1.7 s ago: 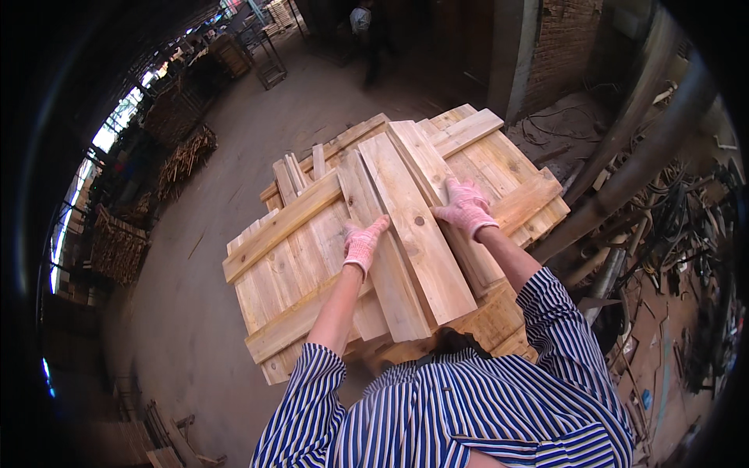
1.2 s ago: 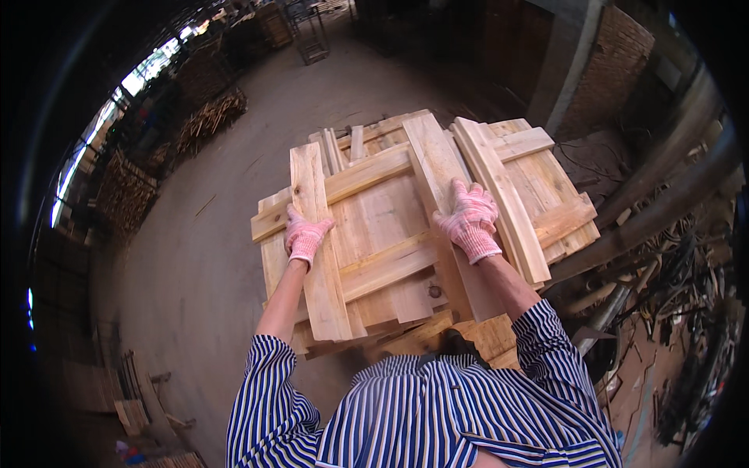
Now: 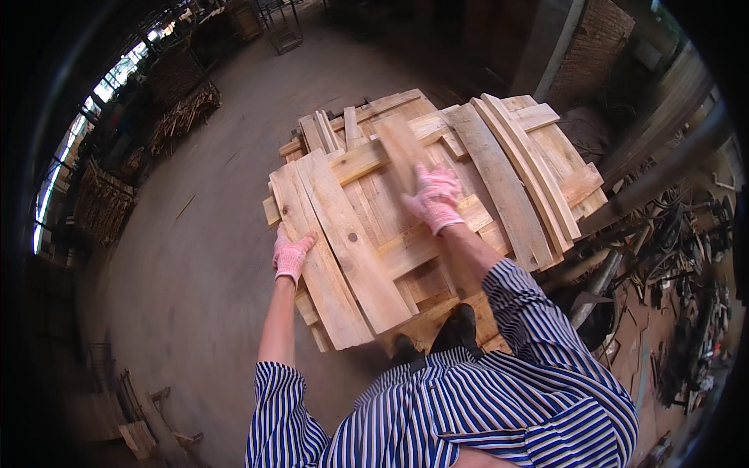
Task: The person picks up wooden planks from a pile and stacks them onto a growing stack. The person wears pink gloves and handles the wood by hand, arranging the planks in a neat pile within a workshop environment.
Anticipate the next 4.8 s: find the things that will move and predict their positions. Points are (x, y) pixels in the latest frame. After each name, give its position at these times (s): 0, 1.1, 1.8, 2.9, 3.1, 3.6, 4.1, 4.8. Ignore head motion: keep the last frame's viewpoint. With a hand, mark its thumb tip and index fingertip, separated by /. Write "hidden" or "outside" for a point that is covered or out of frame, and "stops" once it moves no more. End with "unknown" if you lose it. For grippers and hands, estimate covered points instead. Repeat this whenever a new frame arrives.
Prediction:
pale plank with a knot near its end: (314, 260) (319, 248) (323, 246) (323, 246) (323, 246) (323, 246) (309, 254) (313, 257)
orange-toned wide plank: (428, 199) (374, 227) stops
pale pinkish plank: hidden (532, 165) (470, 166) (437, 202) stops
tan smooth plank: hidden hidden hidden (509, 176) (502, 177) (471, 174) (478, 181) (489, 201)
left hand: (315, 236)/(285, 222) (308, 244)/(282, 228) (310, 238)/(284, 224) (303, 245)/(277, 229) (302, 243)/(279, 230) (297, 243)/(274, 231) (280, 237)/(293, 246) (282, 241)/(290, 250)
right hand: (406, 197)/(420, 169) (421, 179)/(430, 160) (451, 164)/(464, 143) (488, 176)/(501, 157) (484, 170)/(496, 154) (468, 155)/(468, 144) (475, 163)/(477, 149) (471, 162)/(472, 152)

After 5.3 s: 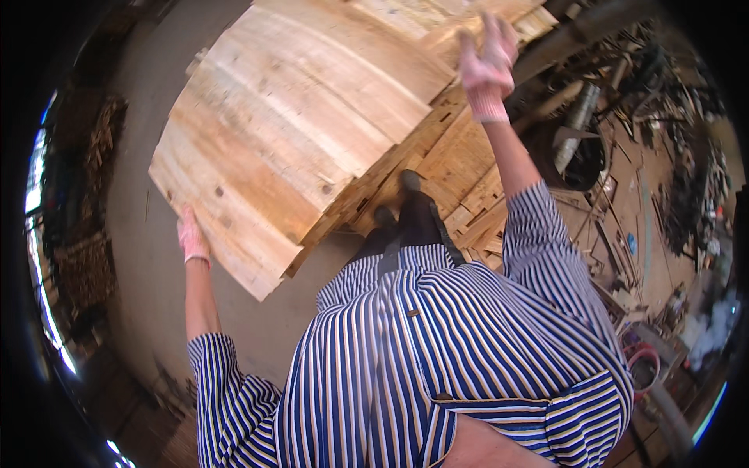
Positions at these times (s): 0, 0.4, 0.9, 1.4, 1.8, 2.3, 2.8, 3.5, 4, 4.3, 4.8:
left hand: (189, 202)/(197, 205) (190, 217)/(201, 212) (235, 267)/(251, 248) (234, 241)/(231, 232) (229, 244)/(228, 238) (242, 265)/(235, 253) (194, 253)/(207, 235) (201, 194)/(212, 191) (214, 170)/(172, 181) (306, 133)/(258, 120) (300, 103)/(255, 91)
right hand: (458, 36)/(482, 17) (477, 138)/(499, 122) (359, 28)/(374, 2) (373, 15)/outside (380, 9)/outside (393, 7)/outside (376, 22)/outside (353, 36)/(373, 8) (391, 24)/outside (583, 124)/(586, 122) (510, 231)/(510, 232)

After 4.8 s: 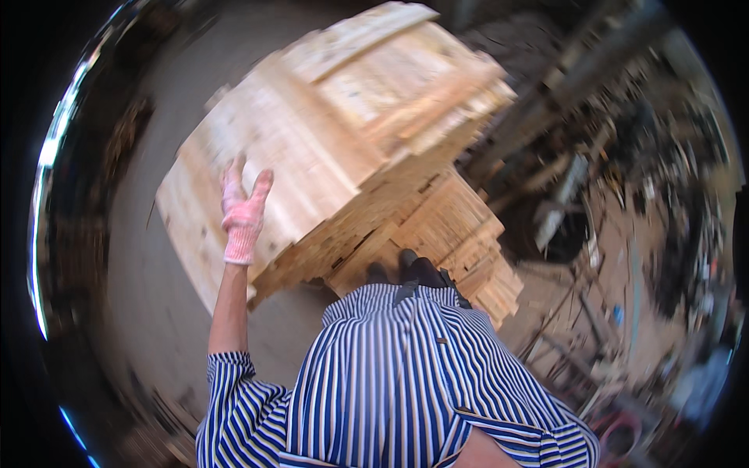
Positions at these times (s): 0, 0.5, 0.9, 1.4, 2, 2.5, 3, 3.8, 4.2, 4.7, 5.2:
left hand: (266, 177)/(238, 161) (200, 315)/(211, 315) (206, 288)/(217, 269) (204, 285)/(211, 269) (206, 296)/(206, 281) (208, 287)/(209, 278) (212, 284)/(221, 267) (216, 294)/(227, 281) (241, 254)/(250, 244) (235, 249)/(244, 244) (257, 239)/(265, 241)
right hand: (470, 303)/(472, 304) (470, 156)/(463, 170) (486, 107)/(480, 125) (457, 103)/(443, 117) (488, 138)/(493, 130) (468, 138)/(475, 112) (488, 83)/(492, 99) (487, 105)/(482, 120) (551, 118)/(569, 112) (500, 100)/(507, 118) (521, 94)/(502, 109)

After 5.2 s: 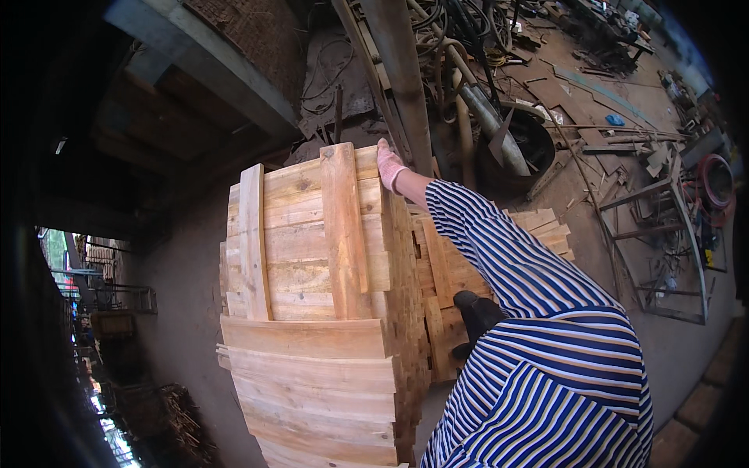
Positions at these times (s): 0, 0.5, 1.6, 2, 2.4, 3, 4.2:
left hand: (361, 428)/(367, 419) outside/(376, 466) outside outside outside outside outside
right hand: (382, 134)/(386, 156) (391, 136)/(402, 162) (405, 236)/(405, 245) (402, 234)/(407, 242) (481, 229)/(469, 236) (576, 260)/(576, 267) (522, 255)/(525, 254)

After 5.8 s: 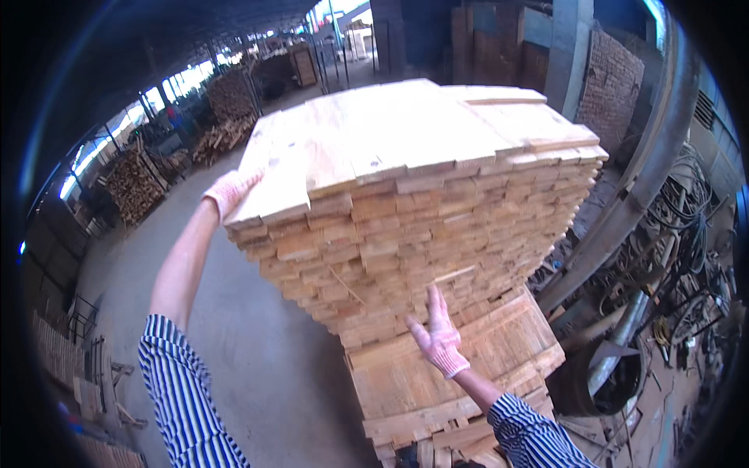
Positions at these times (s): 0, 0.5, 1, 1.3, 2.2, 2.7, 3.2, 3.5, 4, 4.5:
reddish-brown wide plank: (488, 426) (488, 426) (488, 426) (488, 426) (495, 428) (503, 439) (482, 441) (403, 394) (367, 390) (372, 393)
brown streaked narrow plank: hidden hidden (500, 436) (500, 436) (497, 440) (492, 460) (494, 439) (441, 398) (431, 370) (457, 359)
whitish knotted plank: hidden hidden hidden hidden hidden hidden outside (441, 427) (384, 389) (384, 389)
left hand: (273, 164)/(266, 169) (229, 205)/(252, 202) (403, 444)/(403, 451) (457, 445)/(448, 437) (478, 438)/(471, 417) (491, 453)/(481, 439) (469, 461)/(462, 449) (409, 403)/(390, 403) (376, 388)/(351, 381) (381, 396)/(352, 387)
right hand: (419, 311)/(447, 278) (365, 344)/(357, 309) (501, 452)/(498, 445) (493, 449)/(502, 448) (493, 438)/(490, 440) (502, 456)/(492, 455) (492, 456)/(492, 447) (444, 415)/(454, 400) (440, 402)/(456, 378) (475, 395)/(484, 373)

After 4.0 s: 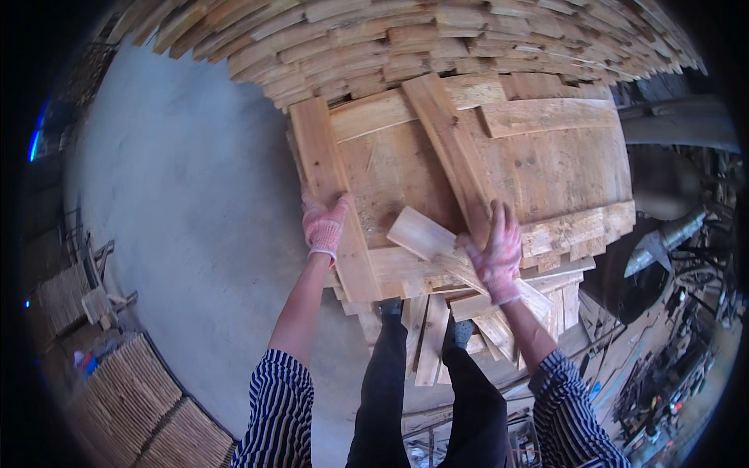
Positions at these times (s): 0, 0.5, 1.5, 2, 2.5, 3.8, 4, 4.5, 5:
brown streaked narrow plank: (460, 170) (510, 158) (507, 155) (443, 162) (416, 196) (397, 202) stops
yellowish long plank: (550, 271) (550, 271) (550, 271) (550, 271) (550, 271) (552, 289) (551, 287) (571, 378) (601, 300)
light beige flat plank: hidden hidden (524, 297) (524, 297) (524, 297) (544, 350) (545, 351) (552, 363) (537, 280)
left hand: (349, 193)/(307, 181) (359, 209)/(309, 192) (342, 205)/(308, 181) (342, 189)/(316, 187) (324, 189)/(298, 175) (485, 304)/(485, 270) (482, 299)/(486, 263) (501, 399)/(500, 355) (502, 342)/(482, 279)
right hand: (465, 239)/(504, 198) (524, 238)/(550, 202) (394, 195)/(406, 156) (433, 183)/(457, 144) (387, 272)/(415, 237) (536, 358)/(532, 344) (534, 362)/(533, 347) (529, 378)/(521, 362) (491, 369)/(515, 307)

